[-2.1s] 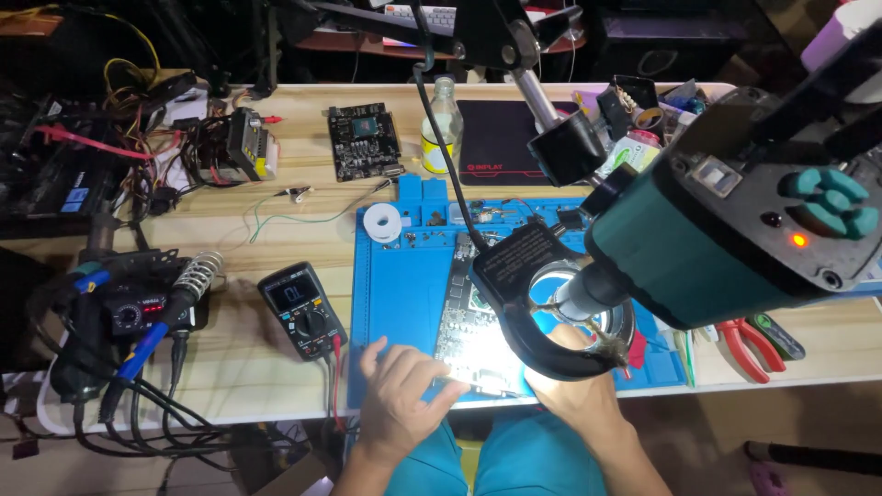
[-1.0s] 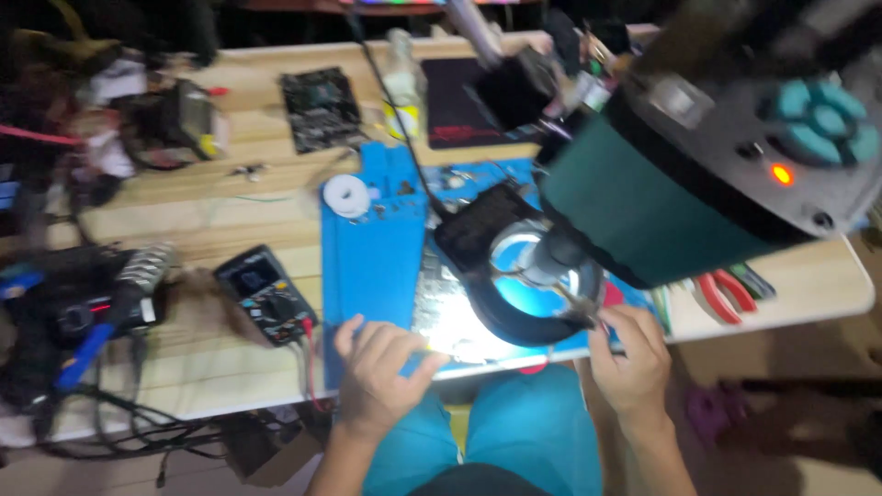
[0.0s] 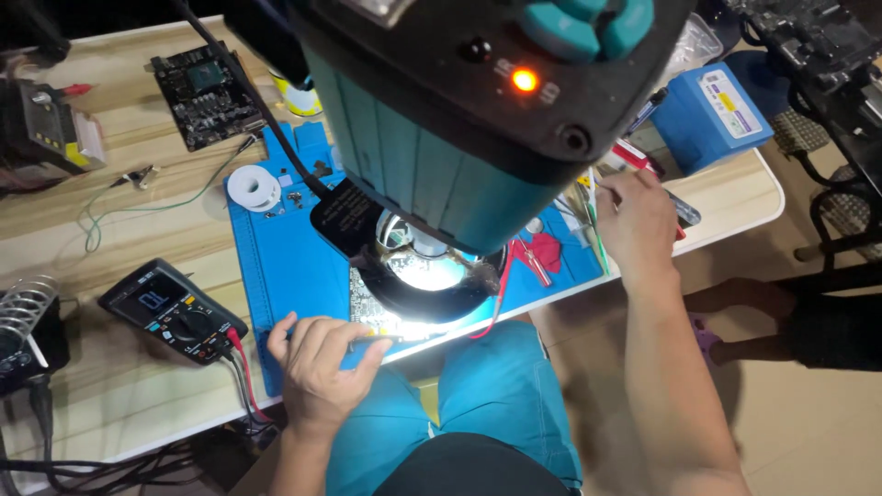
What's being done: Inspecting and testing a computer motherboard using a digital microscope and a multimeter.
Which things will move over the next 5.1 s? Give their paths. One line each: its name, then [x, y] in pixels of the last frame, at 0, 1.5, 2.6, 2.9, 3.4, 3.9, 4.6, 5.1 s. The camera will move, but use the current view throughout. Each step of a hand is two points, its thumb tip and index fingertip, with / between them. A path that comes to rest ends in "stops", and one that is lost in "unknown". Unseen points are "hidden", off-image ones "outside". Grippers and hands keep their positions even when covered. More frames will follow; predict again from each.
white and green toothbrush: hidden [509, 300] hidden hidden hidden hidden [480, 350] [475, 353]
left hand: [383, 337]/[369, 334] [384, 341]/[384, 339] [386, 344]/[388, 342] [388, 347]/[385, 343] [389, 347]/[385, 343] [388, 347]/[383, 342] [366, 355]/[370, 350] [369, 353]/[376, 346]
right hand: [602, 197]/[602, 187] [501, 316]/[479, 301] [497, 319]/[475, 300] [497, 317]/[475, 296] [499, 319]/[471, 298] [505, 319]/[482, 306] [473, 361]/[472, 335] [465, 358]/[462, 338]

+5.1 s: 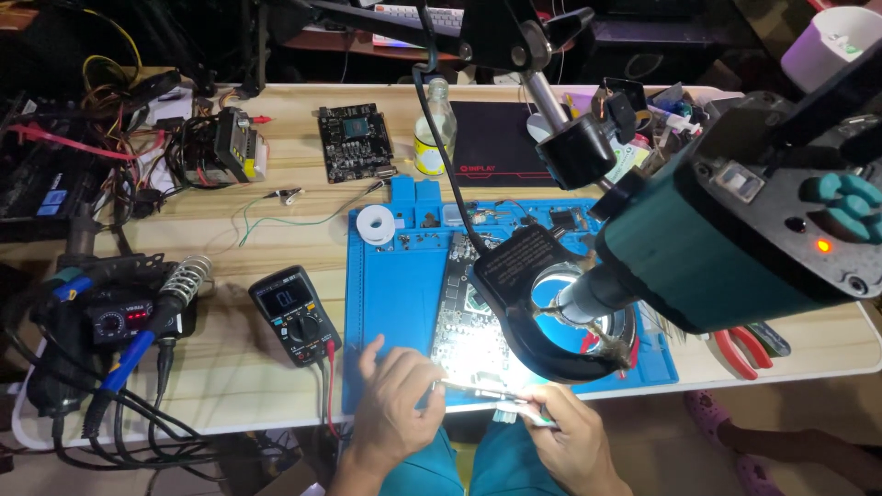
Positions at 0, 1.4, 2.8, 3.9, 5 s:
white and green toothbrush: [531, 412] [532, 409] [544, 403] hidden [553, 380]
right hand: [520, 415]/[521, 394] [523, 410]/[525, 399] [531, 414]/[538, 391] [553, 396]/[545, 381] [562, 399]/[553, 370]

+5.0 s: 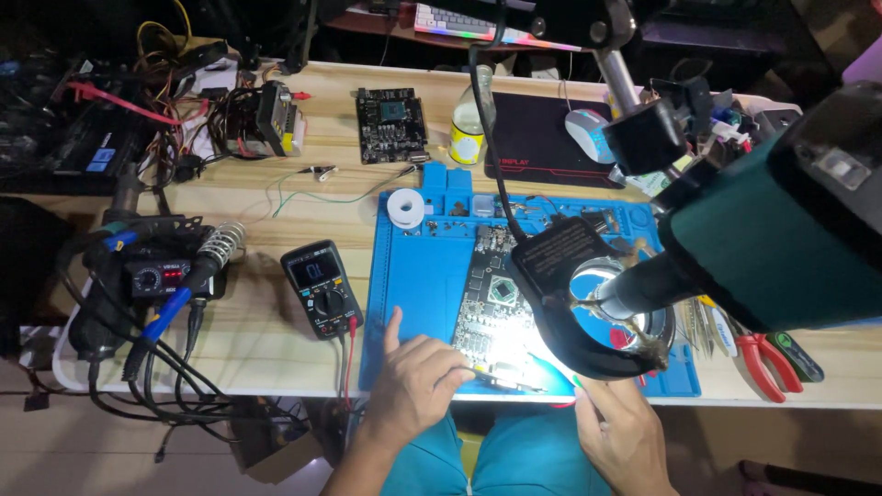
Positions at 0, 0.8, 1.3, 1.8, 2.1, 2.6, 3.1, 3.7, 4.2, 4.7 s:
black multimeter probe: [475, 372] [479, 369] [478, 369] [474, 367] [468, 365] [455, 360] [432, 352] stops
long circuit board with metal ports: [496, 306] [496, 306] [499, 307] [502, 311] [490, 316] [481, 305] [504, 334] [534, 373] stops
teal digital microscope: [786, 234] [786, 234] [786, 234] [786, 234] [786, 234] [786, 234] [718, 217] stops
left hand: [469, 368]/[464, 374] [467, 364]/[465, 368] [463, 365]/[462, 367] [461, 369]/[463, 360] [445, 357]/[439, 344] [588, 332]/[565, 239] [658, 341]/[646, 256] [661, 323]/[643, 258] stops
right hand: [583, 401]/[576, 371] [587, 384]/[582, 371] [541, 393]/[541, 379] [529, 387]/[535, 376] [520, 392]/[525, 385] [521, 391]/[525, 387] stops

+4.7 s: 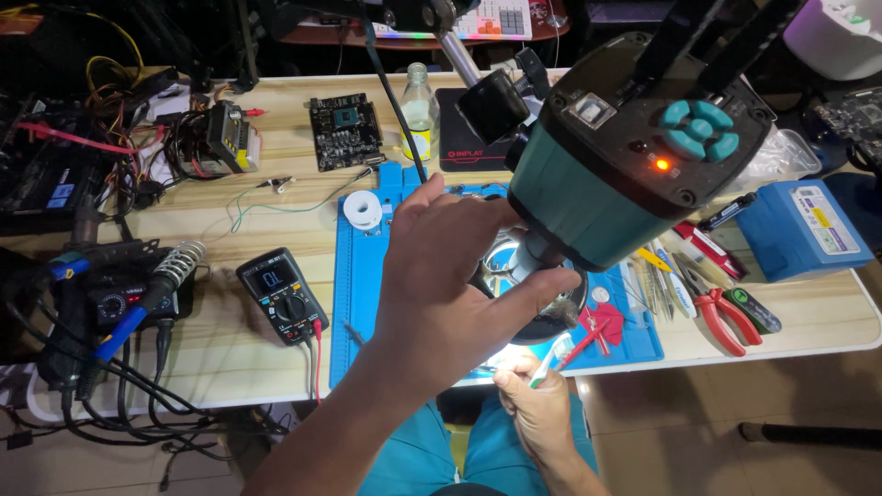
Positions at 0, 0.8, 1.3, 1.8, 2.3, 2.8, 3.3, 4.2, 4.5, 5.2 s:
white and green toothbrush: [546, 366] [545, 368] [545, 367] [547, 369] [546, 369] [547, 369] [546, 371] [548, 372] [548, 375] [551, 386]
long circuit board with metal ports: [500, 355] [500, 357] [501, 357] [502, 357] [502, 357] [503, 357] [502, 360] [459, 313] stops
teal digital microscope: [604, 180] [606, 183] [607, 182] [612, 182] [612, 182] [613, 183] [611, 187] [677, 234] stops
left hand: [571, 285]/[540, 219] [566, 286]/[540, 220] [569, 287]/[541, 223] [570, 286]/[538, 226] [571, 285]/[538, 227] [569, 286]/[536, 227] [565, 296]/[529, 219] [424, 356]/[424, 340] [429, 363]/[422, 345] [453, 384]/[435, 362]

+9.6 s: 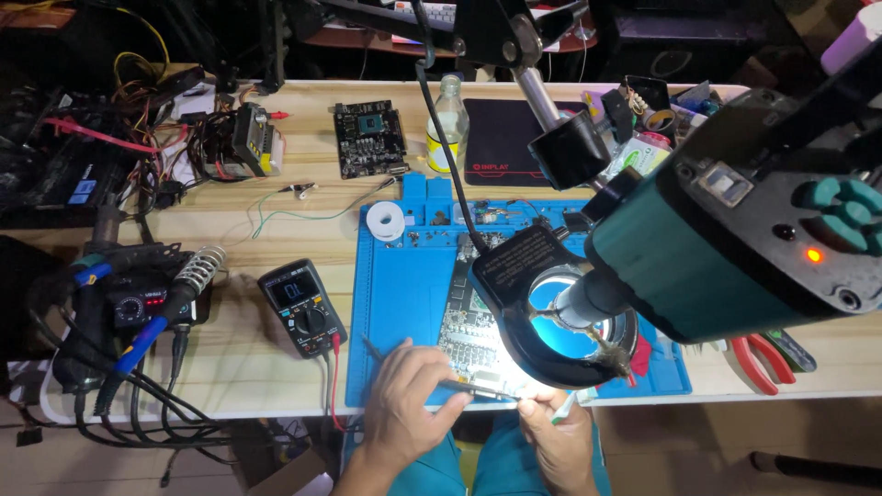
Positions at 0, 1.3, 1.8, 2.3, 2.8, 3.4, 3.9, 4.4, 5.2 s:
white and green toothbrush: [568, 405] [566, 395] [578, 382] [579, 381] [563, 373] stops
long circuit board with metal ports: [481, 324] [474, 323] [467, 318] [493, 368] stops
teal digital microscope: [711, 249] [711, 249] [711, 249] [617, 226] [603, 225] stops
left hand: [465, 394]/[454, 382] [452, 376]/[439, 346] [497, 362]/[477, 302] [567, 337]/[550, 266] [579, 341]/[581, 265] [588, 340]/[582, 287] [588, 339]/[583, 283] stops
right hand: [523, 406]/[520, 397] [533, 385]/[526, 391] [542, 377]/[534, 382] [541, 378]/[536, 384] [533, 374]/[523, 381] stops

